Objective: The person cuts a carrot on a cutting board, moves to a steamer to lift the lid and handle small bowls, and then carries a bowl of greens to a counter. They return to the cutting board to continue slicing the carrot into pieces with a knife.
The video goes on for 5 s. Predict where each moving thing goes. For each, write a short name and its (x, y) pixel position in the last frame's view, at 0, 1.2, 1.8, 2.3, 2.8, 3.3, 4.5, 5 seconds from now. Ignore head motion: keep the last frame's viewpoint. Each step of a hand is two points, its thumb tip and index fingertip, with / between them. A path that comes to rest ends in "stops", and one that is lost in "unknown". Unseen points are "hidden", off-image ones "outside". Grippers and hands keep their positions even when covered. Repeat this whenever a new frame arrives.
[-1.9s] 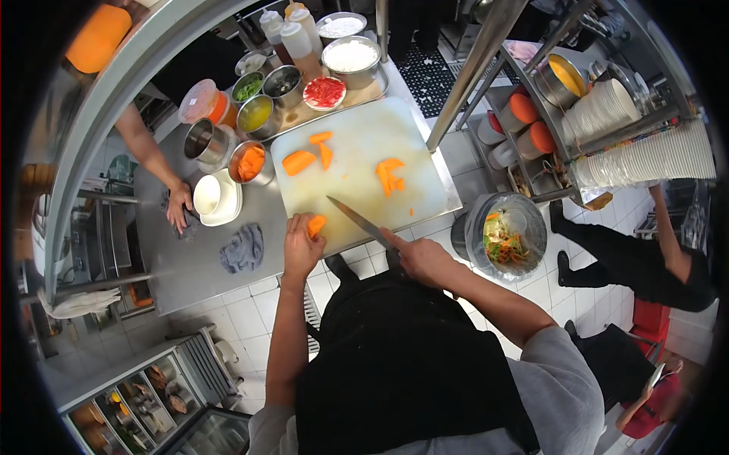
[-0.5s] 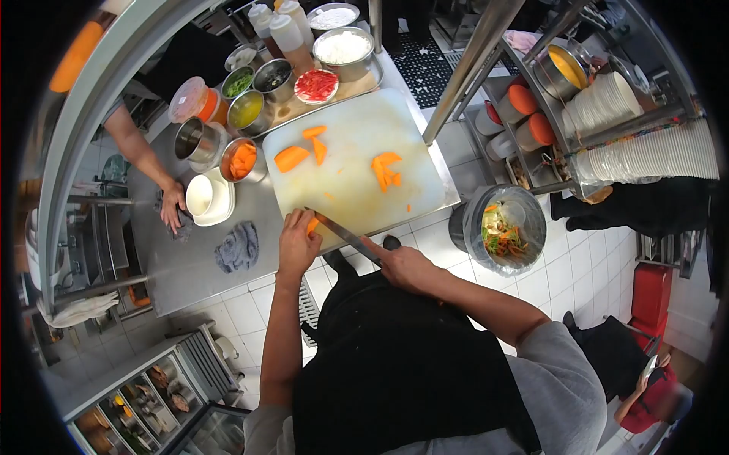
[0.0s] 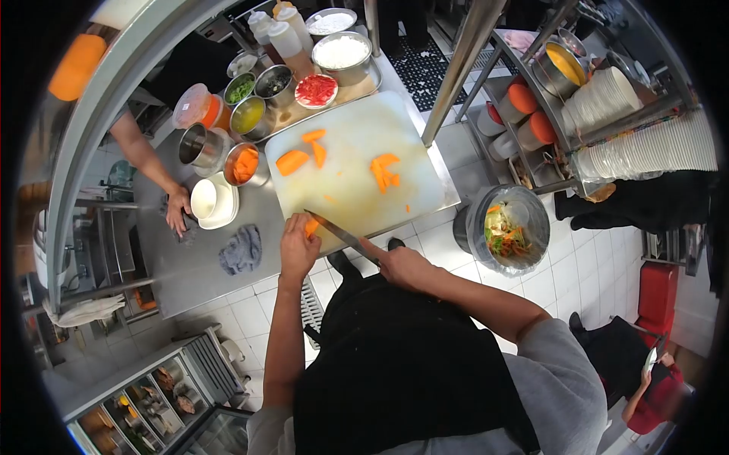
chef's knife with yellow handle: (355, 243) (369, 250) (366, 250) (371, 231) (366, 210) (385, 184) hidden (344, 239)
glass refrigerator door: (216, 436) (216, 436) (216, 436) (216, 436) (216, 436) outside hidden (115, 438)
left hand: (312, 233)/(311, 216) (310, 234)/(309, 218) (310, 235)/(309, 219) (312, 237)/(310, 217) (196, 423)/(195, 422) outside unknown
right hand: (382, 265)/(365, 230) (389, 258)/(369, 232) (385, 259)/(366, 231) (394, 243)/(376, 217) (385, 227)/(374, 202) (396, 212)/(406, 198) unknown

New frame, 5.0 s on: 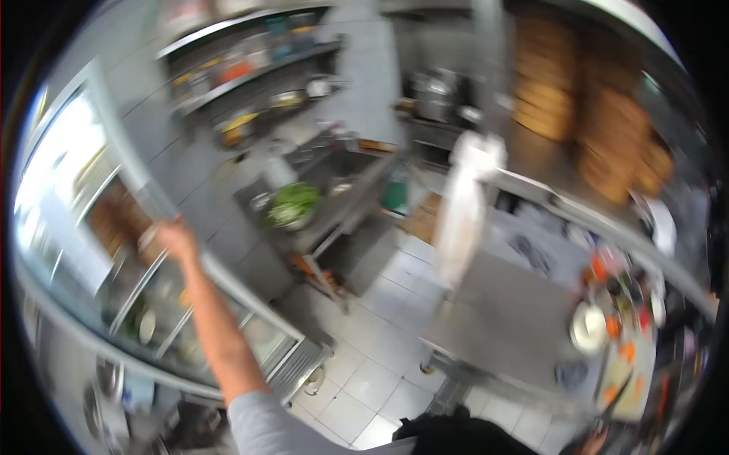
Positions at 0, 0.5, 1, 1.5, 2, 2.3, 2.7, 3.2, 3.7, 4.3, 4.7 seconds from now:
chef's knife with yellow handle: (611, 407) (605, 412) (613, 423) (615, 415) (620, 414) (621, 413) (634, 414) (623, 409) (630, 408) (619, 407) (618, 408)
glass refrigerator door: (125, 267) (166, 308) (271, 379) (464, 429) stops
left hand: (177, 213)/(169, 223) (389, 391)/(385, 392) (602, 403)/(606, 385) (606, 394)/(609, 384) (616, 398)/(626, 378) (605, 397)/(611, 380) (623, 397)/(631, 378) (602, 395)/(606, 381) (614, 393)/(616, 382) stops
right hand: (596, 425)/(608, 419) (600, 421)/(604, 416) (613, 436)/(613, 430) (619, 426)/(615, 421) (624, 423)/(620, 418) (625, 424)/(621, 419) (638, 421)/(633, 416) (626, 420)/(626, 411) (631, 421)/(633, 410) (619, 426)/(625, 406) (618, 429)/(625, 407)

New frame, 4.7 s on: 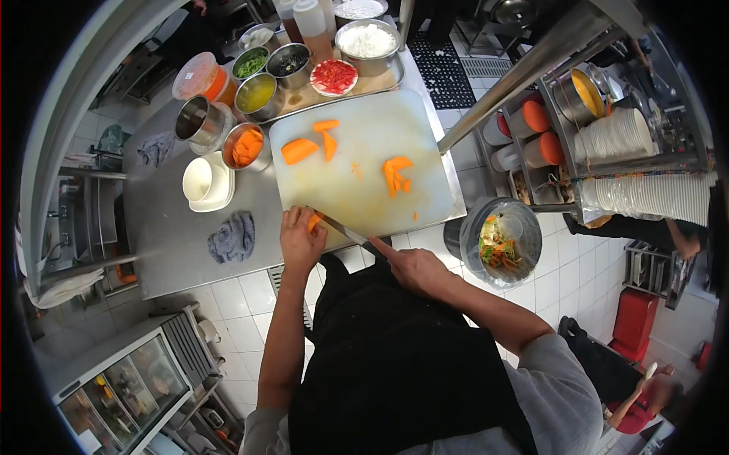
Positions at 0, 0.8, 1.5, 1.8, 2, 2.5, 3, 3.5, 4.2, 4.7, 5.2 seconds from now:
chef's knife with yellow handle: (358, 239) (361, 237) (373, 251) (372, 250) (373, 250) (370, 251) (373, 249) (373, 247) (365, 242) (360, 238) (372, 224)
left hand: (316, 224)/(313, 212) (315, 225)/(309, 213) (314, 227)/(305, 215) (314, 228)/(305, 215) (314, 228)/(305, 215) (314, 227)/(306, 214) (315, 228)/(307, 215) (315, 227)/(310, 215) (317, 226)/(310, 214) (317, 225)/(311, 215) (306, 223)/(298, 216)
right hand: (395, 266)/(375, 229) (392, 258)/(375, 227) (393, 256)/(374, 232) (394, 256)/(375, 233) (394, 257)/(376, 233) (389, 258)/(373, 233) (391, 254)/(374, 233) (393, 252)/(374, 231) (388, 256)/(370, 228) (389, 256)/(370, 225) (400, 246)/(385, 217)

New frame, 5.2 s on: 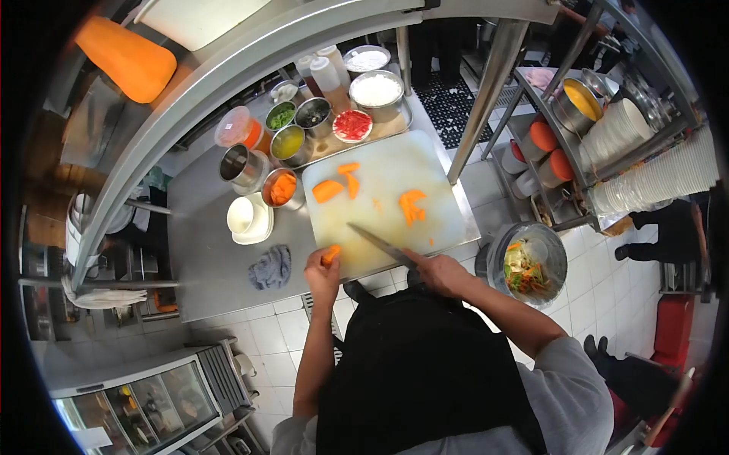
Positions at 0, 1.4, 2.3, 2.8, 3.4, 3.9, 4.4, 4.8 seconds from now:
chef's knife with yellow handle: (393, 251) (457, 257) (413, 254) (394, 256) (389, 265) stops
carrot piece: (330, 255) (342, 249) (342, 244) stops
left hand: (336, 253)/(328, 247) (406, 241)/(401, 216) (341, 251)/(337, 232) (346, 246)/(342, 237) stops
right hand: (420, 270)/(405, 244) (476, 278)/(474, 258) (436, 275)/(435, 268) (424, 281)/(417, 264) (419, 288)/(410, 263) stops

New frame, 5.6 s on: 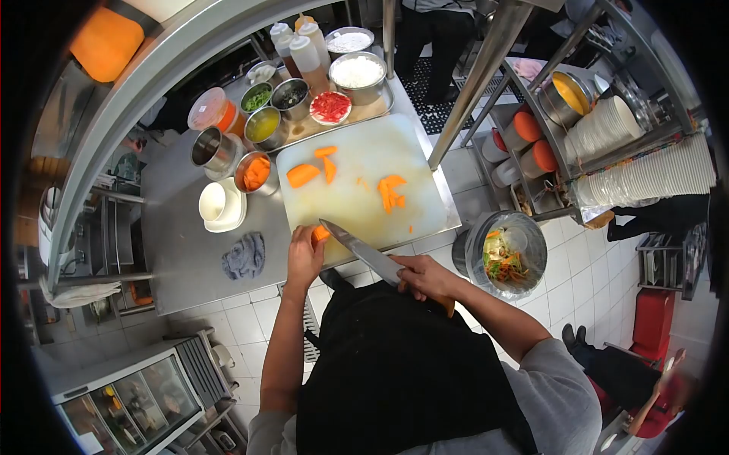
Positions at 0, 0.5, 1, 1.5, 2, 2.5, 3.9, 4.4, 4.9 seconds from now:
left hand: (322, 239)/(317, 226) (322, 239)/(317, 226) (323, 238)/(321, 211) (322, 238)/(318, 218) (325, 240)/(321, 222) stops

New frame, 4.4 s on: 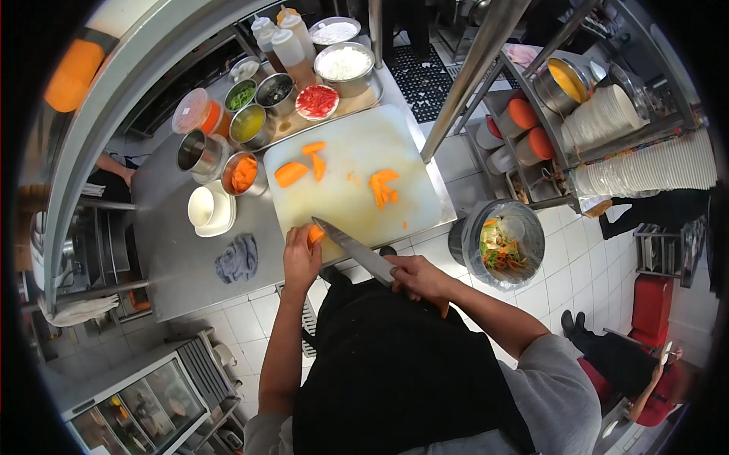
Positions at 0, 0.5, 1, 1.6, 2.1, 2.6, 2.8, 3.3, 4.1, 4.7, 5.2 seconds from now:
chef's knife with yellow handle: (374, 263) (378, 256) (367, 255) (363, 253) (375, 253) (375, 258) (374, 258) (375, 259) (374, 250) (365, 251) (364, 251)

